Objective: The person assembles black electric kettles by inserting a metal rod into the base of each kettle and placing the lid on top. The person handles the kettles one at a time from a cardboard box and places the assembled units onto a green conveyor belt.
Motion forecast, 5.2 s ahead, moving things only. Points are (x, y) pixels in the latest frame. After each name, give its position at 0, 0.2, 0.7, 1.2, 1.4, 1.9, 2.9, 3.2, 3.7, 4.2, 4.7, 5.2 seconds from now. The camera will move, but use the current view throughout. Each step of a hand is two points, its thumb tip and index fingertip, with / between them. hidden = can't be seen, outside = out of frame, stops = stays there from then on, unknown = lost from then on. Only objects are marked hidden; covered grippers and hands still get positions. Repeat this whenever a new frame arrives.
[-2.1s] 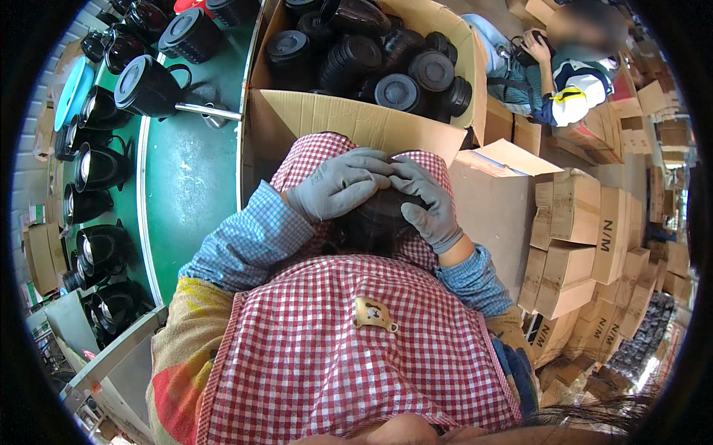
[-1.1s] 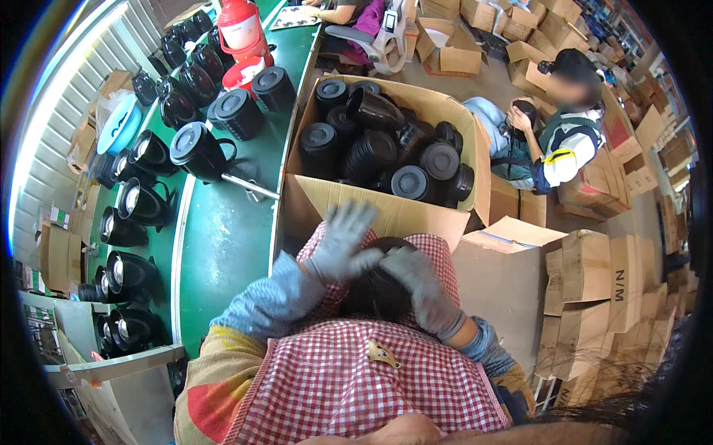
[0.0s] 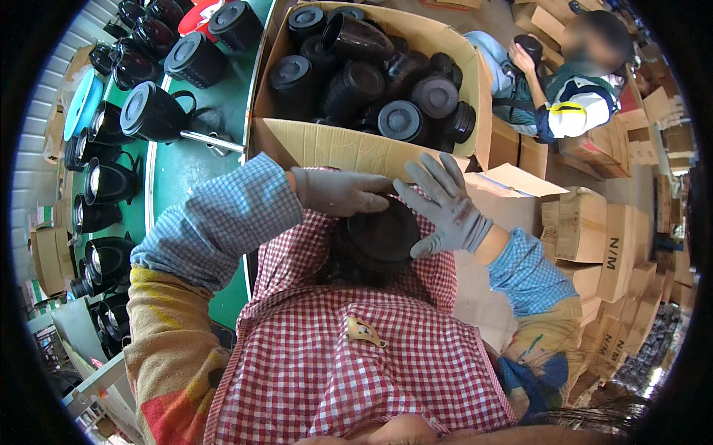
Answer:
metal T-handle wrench: (213, 142) (213, 142) (213, 142) (213, 142) (220, 142) (369, 198) (391, 199) (393, 204) (386, 212) (394, 202) (380, 187) (408, 205)
left hand: (388, 201)/(396, 194) (413, 191)/(410, 185) (406, 205)/(416, 192) (310, 134)/(315, 113) (205, 152)/(204, 145) (352, 199)/(353, 173) (378, 224)/(378, 191) (374, 236)/(378, 199) (369, 217)/(375, 202) (377, 141)/(381, 123) (425, 268)/(425, 252) (369, 244)/(361, 250)
right hand: (402, 254)/(381, 190) (350, 292)/(318, 243) (383, 261)/(361, 221) (399, 224)/(394, 184) (408, 203)/(408, 170) (409, 209)/(405, 173) (398, 197)/(379, 174) (402, 200)/(385, 176) (404, 219)/(394, 194) (445, 184)/(373, 143) (404, 154)/(358, 149) (402, 233)/(410, 198)

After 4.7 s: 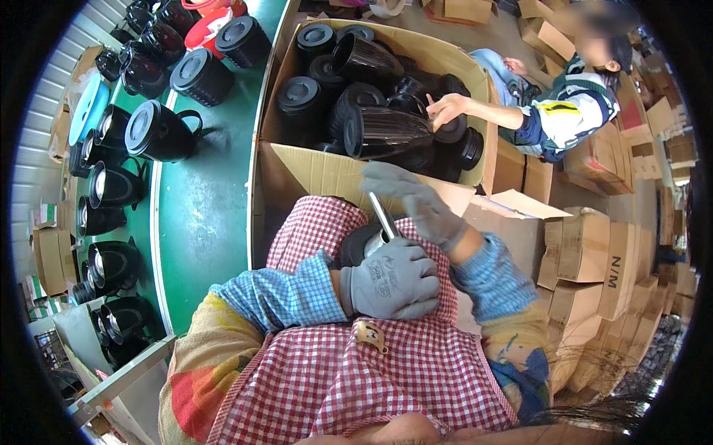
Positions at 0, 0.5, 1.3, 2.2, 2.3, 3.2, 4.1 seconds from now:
black kettle: (359, 247) (359, 247) (359, 247) (363, 271) (362, 271) (133, 238) (67, 89)
metal T-handle wrench: (385, 226) (411, 238) (398, 242) (463, 224) (456, 233) (202, 206) (207, 202)
left hand: (427, 307)/(427, 291) (374, 292)/(366, 294) (369, 257)/(378, 234) (316, 267)/(336, 257) (319, 293)/(339, 288) (142, 264)/(145, 256) (79, 87)/(82, 88)
right hand: (412, 203)/(365, 190) (406, 272)/(415, 236) (403, 259)/(398, 229) (465, 230)/(449, 229) (458, 236)/(443, 247) (237, 208)/(230, 181) (252, 164)/(251, 137)

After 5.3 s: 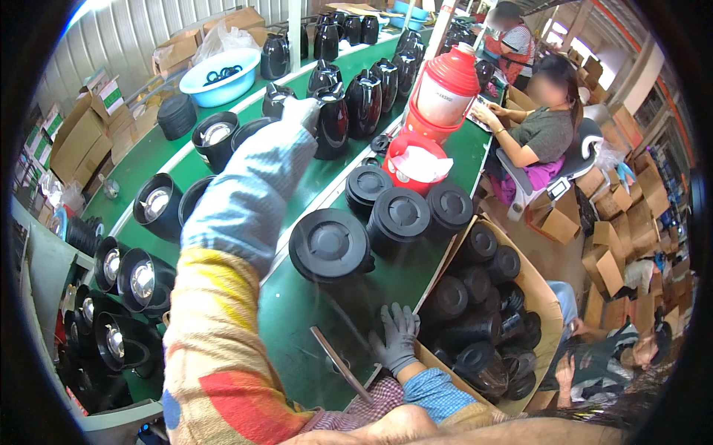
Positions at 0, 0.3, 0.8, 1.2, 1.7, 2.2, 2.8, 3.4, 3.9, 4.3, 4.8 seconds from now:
black kettle with silver liner: (254, 136) (249, 157) (252, 85) (588, 286) (572, 331) (595, 381) stops
black kettle with silver liner: (217, 140) (207, 129) (211, 33) (527, 200) (539, 273) (545, 286) (537, 322) stops
black kettle with silver liner: (198, 202) (198, 202) (198, 202) (198, 202) (198, 202) (198, 202) (228, 212) (231, 198) (466, 192) (538, 306) (535, 303)
black kettle with silver liner: (159, 206) hidden hidden hidden hidden hidden (168, 192) (177, 180) (400, 55) (534, 251) (513, 257)
left hand: (302, 112)/(291, 112) (226, 128)/(220, 121) (226, 43)/(225, 39) (536, 180)/(531, 170) (552, 297)/(549, 289) (548, 318)/(550, 304) (212, 231)/(206, 223) (191, 187)/(188, 175) (484, 119)/(470, 104) (549, 282)/(543, 272) (542, 281)/(536, 272)
right hand: (369, 334)/(383, 307) (361, 331)/(375, 305) (356, 327)/(369, 299) (443, 415)/(448, 401) (434, 437)/(434, 419) outside/(431, 426) (445, 422)/(442, 414) (433, 438)/(435, 427) (411, 421)/(407, 407) (430, 429)/(421, 414) (445, 437)/(436, 419)

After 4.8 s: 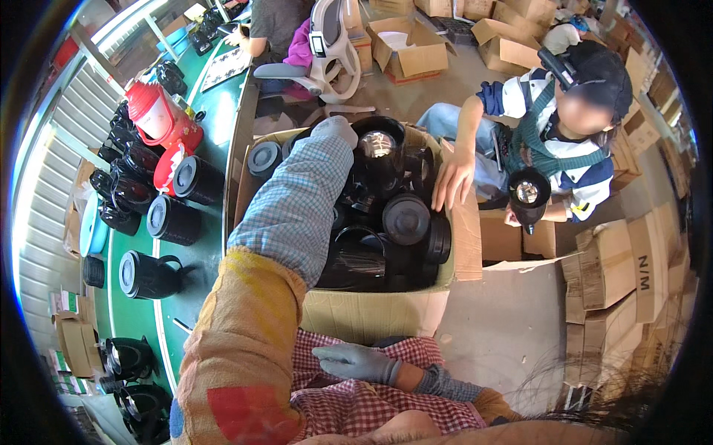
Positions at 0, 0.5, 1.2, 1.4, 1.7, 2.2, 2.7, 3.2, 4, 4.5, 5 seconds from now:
black kettle with base cap: (149, 276) (149, 276) (149, 276) (149, 276) (149, 276) (145, 278) (246, 407) (342, 422) (331, 403) (324, 418) (331, 425)
black kettle with silver liner: (377, 156) (343, 142) (359, 152) stops
black kettle with silver liner: (306, 142) (281, 138) (300, 137) (312, 155) stops
left hand: (346, 134)/(340, 131) (320, 131)/(312, 127) (341, 141)/(332, 136) (336, 240)/(340, 226) (185, 337)/(174, 328) (156, 284)/(135, 268) (237, 406)/(213, 375) (318, 417)/(339, 382) (346, 351)/(353, 341) (224, 356)/(214, 335) (323, 425)/(337, 392)
right hand: (324, 368)/(313, 350) (321, 366)/(310, 350) (320, 364)/(310, 347) (329, 352)/(321, 340) (332, 341)/(327, 334) (332, 349)/(330, 336) (269, 408)/(256, 366) (355, 432)/(361, 401) (340, 431)/(311, 392) (330, 444)/(325, 405) (339, 437)/(332, 404)

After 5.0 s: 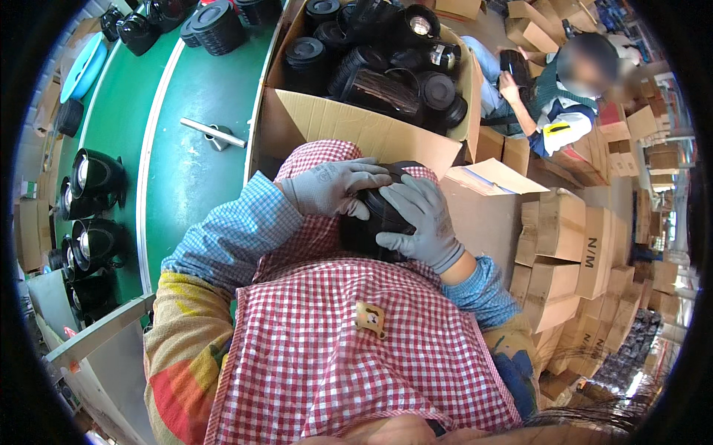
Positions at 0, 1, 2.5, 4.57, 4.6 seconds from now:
black kettle with base cap: (373, 220) (321, 59) (246, 6) (253, 11) (253, 11)
left hand: (364, 221)/(388, 177) (294, 60)/(283, 35) (250, 38)/(224, 11) (316, 154)/(319, 138) (308, 140)/(311, 124)
right hand: (380, 237)/(388, 184) (404, 188)/(411, 161) (390, 183)/(389, 163) (379, 230)/(362, 193) (377, 229)/(361, 192)

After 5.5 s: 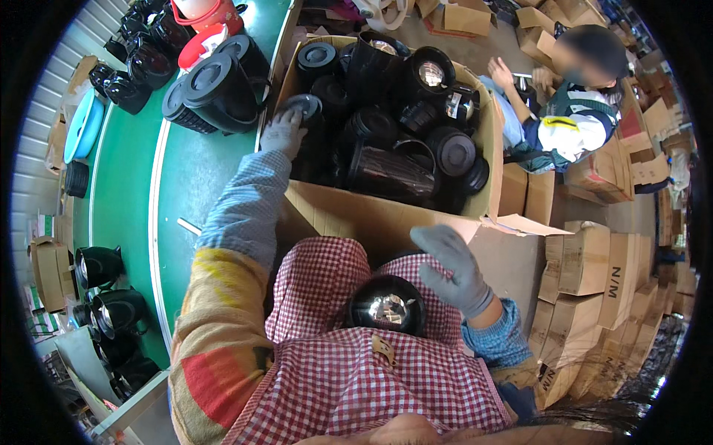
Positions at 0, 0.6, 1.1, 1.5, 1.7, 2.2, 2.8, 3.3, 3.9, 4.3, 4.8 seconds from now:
black kettle with silver liner: (385, 308) (385, 308) (383, 318) (381, 319) (382, 319) (389, 318) (377, 312) (375, 312) (372, 310) stops
black round kettle base cap: (301, 110) (410, 349) (398, 357) (394, 348) (394, 348) (404, 354) (394, 353) (393, 340) (391, 331) (390, 323) (389, 314)
left hand: (304, 130)/(297, 108) (368, 321)/(401, 293) (383, 318)/(399, 312) (378, 317)/(396, 310) (377, 324)/(392, 313) (392, 363)/(404, 293) (386, 333)/(384, 263) (384, 291)/(378, 255) (416, 265)/(411, 257) (430, 292)/(431, 282) (385, 247)/(391, 227)
right hand: (419, 268)/(417, 234) (442, 316)/(411, 305) (416, 329)/(406, 324) (411, 318)/(402, 318) (408, 315)/(399, 311) (422, 327)/(401, 290) (403, 364)/(395, 320) (403, 367)/(398, 310) (356, 367)/(322, 342) (368, 354)/(344, 339) (385, 333)/(376, 291)

